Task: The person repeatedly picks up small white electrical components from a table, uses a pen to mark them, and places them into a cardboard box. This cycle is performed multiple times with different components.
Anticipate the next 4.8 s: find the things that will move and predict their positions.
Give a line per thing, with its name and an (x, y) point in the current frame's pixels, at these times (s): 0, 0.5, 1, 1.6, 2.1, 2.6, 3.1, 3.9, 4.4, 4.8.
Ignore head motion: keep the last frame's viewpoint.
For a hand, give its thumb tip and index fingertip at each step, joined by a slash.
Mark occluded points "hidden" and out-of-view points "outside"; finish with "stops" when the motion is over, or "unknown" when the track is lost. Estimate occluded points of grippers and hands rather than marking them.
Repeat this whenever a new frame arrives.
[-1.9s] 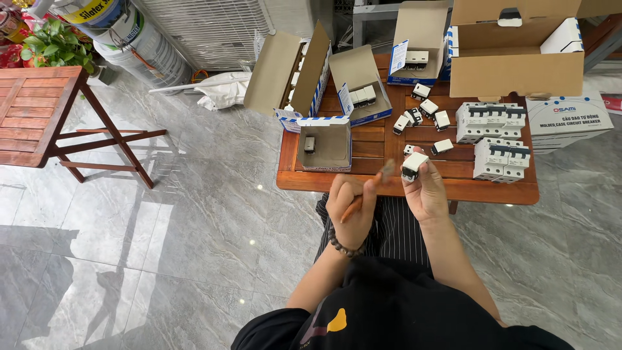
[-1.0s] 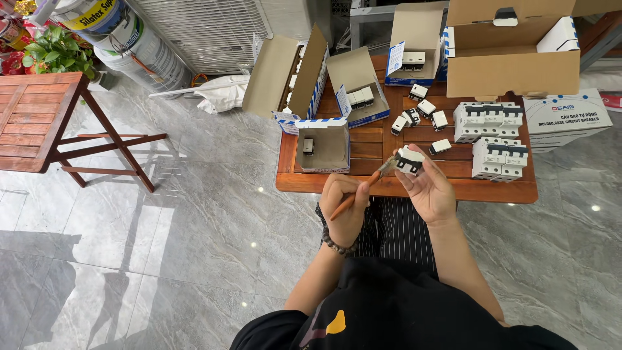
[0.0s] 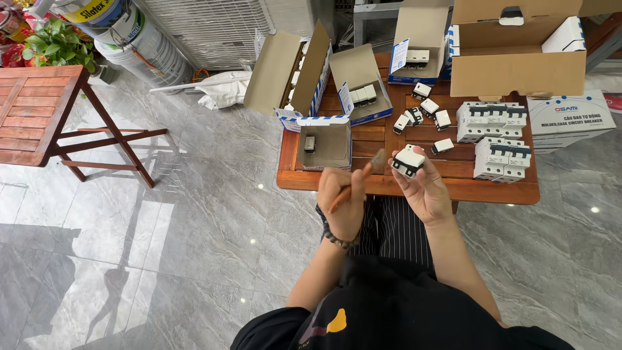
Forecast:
wooden-handled paintbrush: (358, 181) (373, 185) (376, 191) (350, 174) (358, 184) (365, 192) (364, 187) (358, 182) (349, 177) (364, 185)
left hand: (354, 172)/(355, 187) (369, 174)/(366, 191) (379, 178)/(373, 194) (353, 161)/(349, 178) (355, 169)/(354, 185) (371, 187)/(359, 194) (377, 176)/(363, 192) (356, 165)/(351, 187) (350, 168)/(348, 182) (369, 174)/(360, 187)
right hand: (415, 170)/(413, 147) (413, 170)/(412, 147) (413, 166)/(412, 146) (417, 171)/(413, 146) (420, 167)/(406, 144) (400, 178)/(408, 149) (402, 177)/(412, 148) (419, 161)/(412, 147) (416, 162)/(408, 152) (413, 159)/(400, 159)

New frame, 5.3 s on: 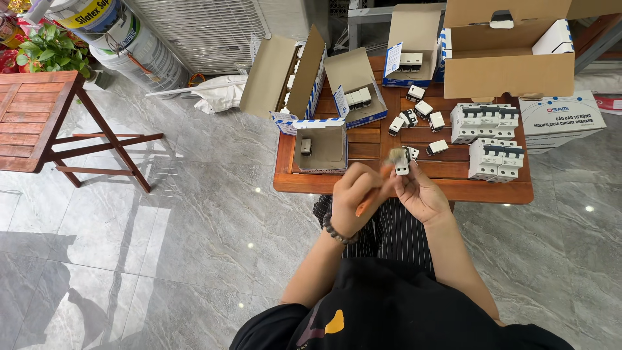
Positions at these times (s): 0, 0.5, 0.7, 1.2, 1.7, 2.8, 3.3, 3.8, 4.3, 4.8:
wooden-handled paintbrush: (378, 184) (377, 190) (374, 200) (372, 190) (372, 187) (372, 190) (362, 169) (363, 220) stops
small white and black switch module: (401, 162) (400, 162) (403, 162) (395, 186) (390, 180) (393, 185) (379, 157) (357, 103) (383, 94) (378, 93)
left hand: (391, 177)/(377, 186) (396, 184)/(380, 189) (389, 185)/(369, 199) (398, 202)/(384, 155) (391, 190)/(383, 161) (390, 196)/(387, 167) (376, 175)/(366, 145) (377, 223)/(377, 217) (374, 218)/(373, 218) (374, 218)/(374, 218)
right hand: (410, 162)/(401, 163) (411, 163)/(402, 163) (414, 164)/(404, 161) (399, 189)/(398, 145) (383, 196)/(388, 156) (390, 175)/(390, 171) (376, 166)/(380, 151) (356, 101)/(360, 103) (378, 98)/(387, 93) (373, 101)/(381, 93)

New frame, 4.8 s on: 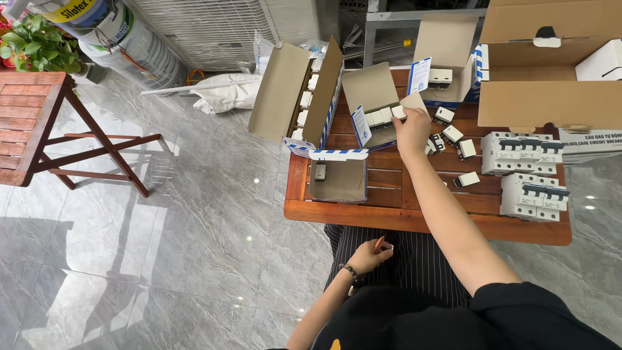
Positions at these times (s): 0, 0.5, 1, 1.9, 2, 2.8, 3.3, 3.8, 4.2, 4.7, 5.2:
wooden-handled paintbrush: (377, 246) (377, 247) (375, 246) (377, 246) (376, 246) (371, 261) (398, 272) (436, 302) (450, 307) (426, 286) (419, 282)
small white and black switch module: (452, 134) (452, 134) (452, 134) (452, 132) (452, 133) (476, 190) (463, 202) (443, 208) (435, 208) (436, 209) (429, 212)
left hand: (389, 248)/(388, 246) (389, 249)/(389, 247) (386, 247)/(386, 245) (388, 248)/(388, 246) (388, 249)/(387, 247) (353, 224)/(368, 234) (386, 274)/(389, 273) (444, 296)/(433, 301) (443, 300)/(432, 312) (414, 280)/(410, 296) (408, 270)/(406, 287)
right hand: (392, 120)/(402, 112) (396, 126)/(396, 121) (390, 132)/(393, 126) (446, 145)/(458, 140) (447, 143)/(458, 140) (470, 201)/(472, 169) (468, 191)/(447, 178) (457, 201)/(444, 181) (448, 200)/(438, 181) (448, 201)/(437, 184) (440, 204)/(429, 187)

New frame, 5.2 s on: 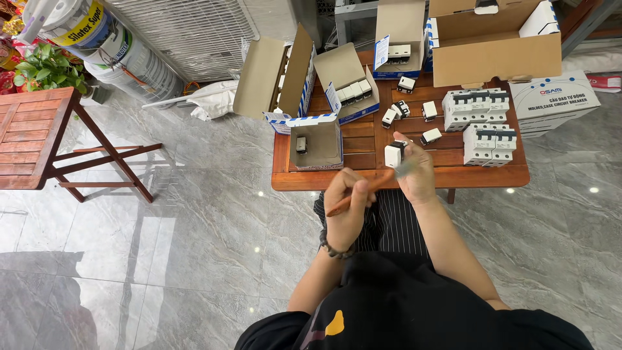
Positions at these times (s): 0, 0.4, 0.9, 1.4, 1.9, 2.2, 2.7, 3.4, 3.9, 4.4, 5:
wooden-handled paintbrush: (371, 189) (344, 171) (356, 182) (374, 194) (376, 193) (367, 193) (364, 190) (358, 192) (359, 180) (355, 183) (350, 173)
left hand: (360, 178)/(363, 197) (346, 171)/(341, 179) (360, 178)/(355, 190) (387, 191)/(375, 190) (389, 182)/(375, 189) (384, 177)/(369, 186) (380, 177)/(365, 187) (375, 176)/(361, 187) (368, 173)/(358, 179) (353, 168)/(355, 181) (347, 164)/(348, 178)
right hand: (403, 149)/(394, 137) (409, 145)/(393, 134) (413, 145)/(395, 138) (416, 143)/(387, 143) (406, 146)/(384, 147) (406, 145)/(385, 145) (407, 144)/(383, 150) (398, 151)/(388, 154) (396, 152)/(384, 143) (396, 155)/(385, 150) (399, 155)/(385, 150)

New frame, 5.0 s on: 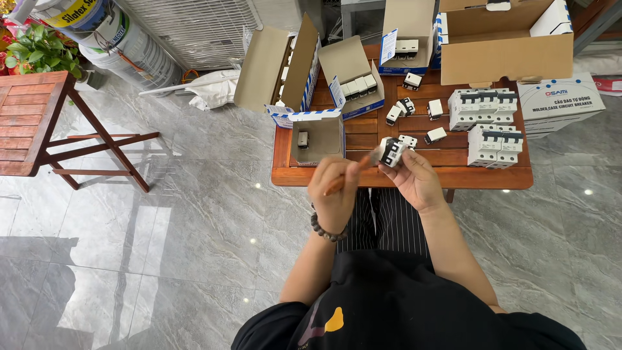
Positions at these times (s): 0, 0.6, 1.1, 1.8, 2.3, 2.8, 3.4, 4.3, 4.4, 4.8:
wooden-handled paintbrush: (355, 171) (363, 177) (340, 172) (366, 172) (368, 172) (367, 171) (364, 174) (366, 186) (365, 189) (353, 208)
small white and black switch module: (392, 152) (387, 154) (395, 154) (391, 169) (389, 169) (389, 170) (390, 168) (403, 178) (404, 177) (399, 176)
left hand: (352, 161)/(353, 176) (366, 166)/(364, 180) (327, 166)/(339, 174) (388, 178)/(383, 146) (388, 179)/(383, 149) (385, 178)/(382, 148) (383, 181)/(379, 150) (333, 175)/(356, 188) (329, 170)/(354, 186) (356, 171)/(357, 199)
right hand: (403, 153)/(390, 147) (398, 156)/(385, 147) (401, 161)/(397, 138) (397, 162)/(382, 148) (397, 158)/(387, 150) (389, 171)/(380, 150) (395, 169)/(383, 147) (425, 170)/(387, 160) (423, 171)/(387, 160) (410, 167)/(383, 158)

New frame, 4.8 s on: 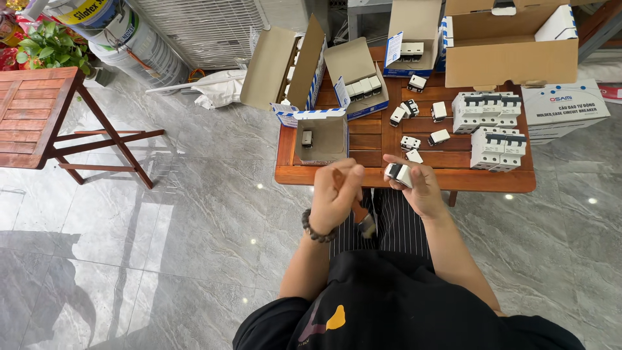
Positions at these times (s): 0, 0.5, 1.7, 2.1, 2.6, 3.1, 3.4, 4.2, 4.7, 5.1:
wooden-handled paintbrush: (354, 204) (343, 195) (296, 177) (300, 176) (299, 177) (266, 184) (270, 186) (356, 174) (367, 180) (348, 161)
small white and black switch module: (399, 175) (352, 177) (316, 135) (319, 132) (314, 132) stops
small white and black switch module: (414, 157) (414, 157) (414, 157) (414, 157) (414, 157) (414, 153) (416, 153) (393, 157) (392, 160) (413, 151)
left hand: (357, 168)/(358, 195) (353, 185)/(342, 175) (326, 141)/(319, 133) (321, 139)/(313, 137) (324, 136)/(313, 142) (271, 174)/(272, 177) (274, 176)/(275, 179) (373, 168)/(371, 148) (378, 152)/(392, 143) (340, 147)/(353, 134)
right hand: (411, 167)/(384, 158) (354, 173)/(355, 164) (384, 173)/(379, 164) (391, 169)/(385, 162) (392, 169)/(386, 162) (400, 161)/(422, 145) (404, 158)/(416, 153) (380, 164)/(394, 150) (376, 170)/(397, 155) (397, 157)/(419, 153)

